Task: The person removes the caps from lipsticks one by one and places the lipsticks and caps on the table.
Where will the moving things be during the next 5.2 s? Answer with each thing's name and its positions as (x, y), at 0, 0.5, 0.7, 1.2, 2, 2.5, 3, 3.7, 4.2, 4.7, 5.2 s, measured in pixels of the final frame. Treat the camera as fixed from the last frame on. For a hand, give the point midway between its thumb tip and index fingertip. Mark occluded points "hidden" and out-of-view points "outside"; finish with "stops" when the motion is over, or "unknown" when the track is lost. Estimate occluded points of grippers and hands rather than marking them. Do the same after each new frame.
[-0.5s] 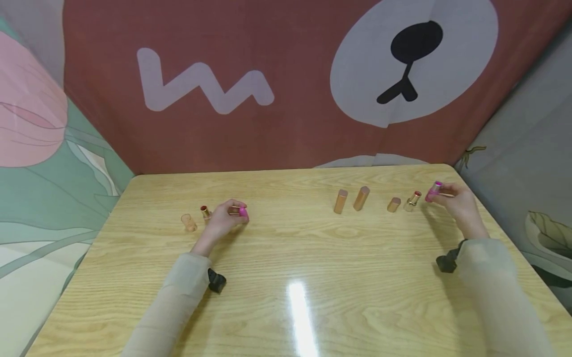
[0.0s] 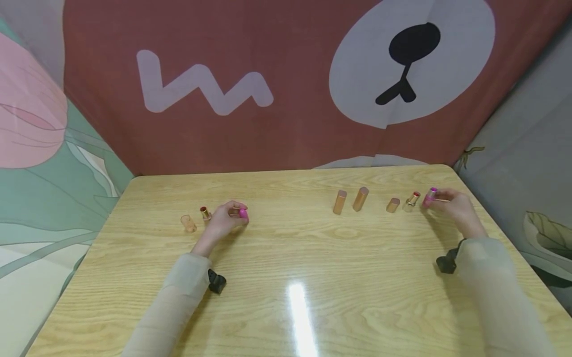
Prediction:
gold lipstick with red tip: (339, 206) (339, 206) (339, 206) (339, 206) (339, 206) (339, 206) (339, 206) (339, 209) (337, 212) (324, 214) (309, 213)
rose-gold lipstick cap: (341, 195) (341, 195) (341, 195) (341, 195) (341, 195) (341, 195) (341, 195) (341, 197) (335, 199) (317, 201) (299, 201)
left hand: (249, 215) (250, 216) (250, 216) (248, 216) (299, 196) (331, 194) (342, 193) (347, 196) (339, 199) (322, 197) (306, 199)
right hand: (431, 197) (433, 202) (432, 202) (433, 202) (433, 202) (429, 201) (434, 201) (434, 201) (433, 202) (447, 197) (434, 164)

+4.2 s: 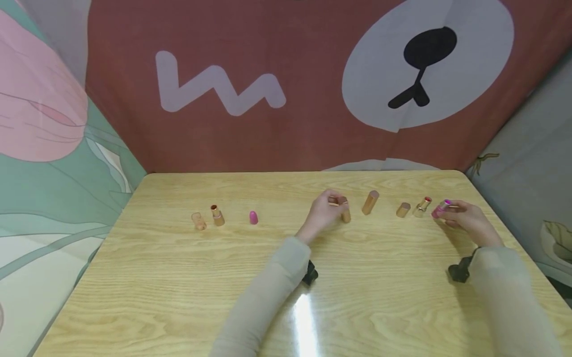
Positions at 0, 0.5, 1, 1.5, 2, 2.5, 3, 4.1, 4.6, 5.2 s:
gold lipstick with red tip: (346, 214) (333, 216) (319, 215) (316, 220) (314, 226) (314, 222) (318, 223) (335, 211) (346, 206) (359, 201)
rose-gold lipstick cap: (344, 201) (327, 203) (309, 203) (304, 208) (304, 214) (304, 211) (300, 209) (289, 209) (288, 209) (289, 214)
left hand: (348, 202) (332, 199) (315, 200) (308, 206) (308, 212) (308, 210) (302, 206) (294, 206) (293, 208) (294, 214)
right hand: (445, 207) (459, 203) (447, 169) (357, 194) (322, 222) (314, 222) (322, 230) (338, 217) (347, 210) (359, 204)

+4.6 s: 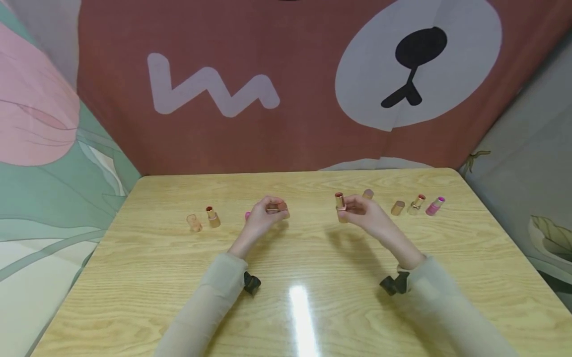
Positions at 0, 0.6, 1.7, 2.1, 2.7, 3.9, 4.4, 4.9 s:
gold lipstick with red tip: (341, 205) (353, 201) (391, 186) (398, 184) (412, 181) (459, 182) (473, 189) (468, 196)
left hand: (288, 208) (289, 214) (289, 215) (289, 216) (291, 217) (290, 211) (290, 202) (306, 192)
right hand: (342, 209) (354, 204) (391, 185) (399, 185) (413, 182) (460, 183) (476, 189) unknown

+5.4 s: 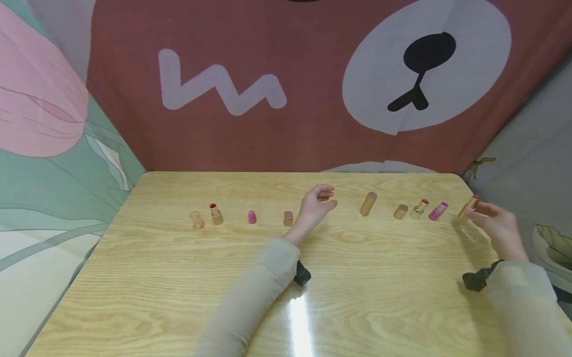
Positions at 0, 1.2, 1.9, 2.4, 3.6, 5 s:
bronze-gold lipstick: (366, 208) (366, 208) (366, 208) (366, 208) (362, 214) (334, 218)
bronze-gold lipstick cap: (371, 197) (371, 197) (371, 198) (371, 197) (361, 199) (327, 201)
left hand: (339, 194) (367, 199) (374, 197) (377, 197) (368, 197) (329, 197)
right hand: (470, 206) (466, 216) (464, 218) (459, 216) (485, 189) (337, 213)

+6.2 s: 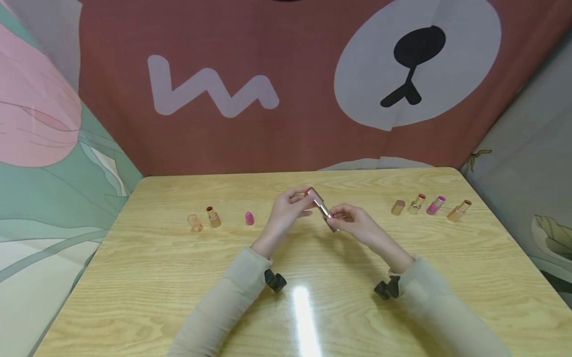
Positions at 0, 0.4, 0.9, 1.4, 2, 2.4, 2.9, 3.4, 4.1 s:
bronze-gold lipstick: (329, 219) (330, 217) (334, 216) (341, 212) (351, 206) (357, 204) (359, 206) stops
bronze-gold lipstick cap: (315, 195) (303, 191) (299, 192) (280, 189) (252, 187) (237, 189) (216, 193) (194, 197) (181, 208)
left hand: (316, 192) (304, 186) (299, 186) (280, 184) (253, 183) (237, 185) (215, 187) (194, 193) (183, 203)
right hand: (330, 219) (334, 222) (336, 221) (342, 214) (351, 209) (358, 206) (361, 206) stops

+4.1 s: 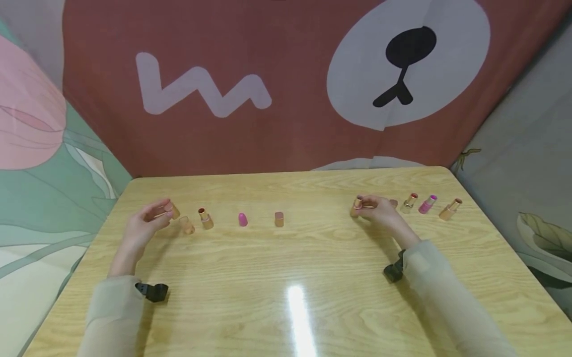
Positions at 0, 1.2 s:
bronze-gold lipstick cap: (172, 210) (171, 228)
left hand: (173, 205) (172, 223)

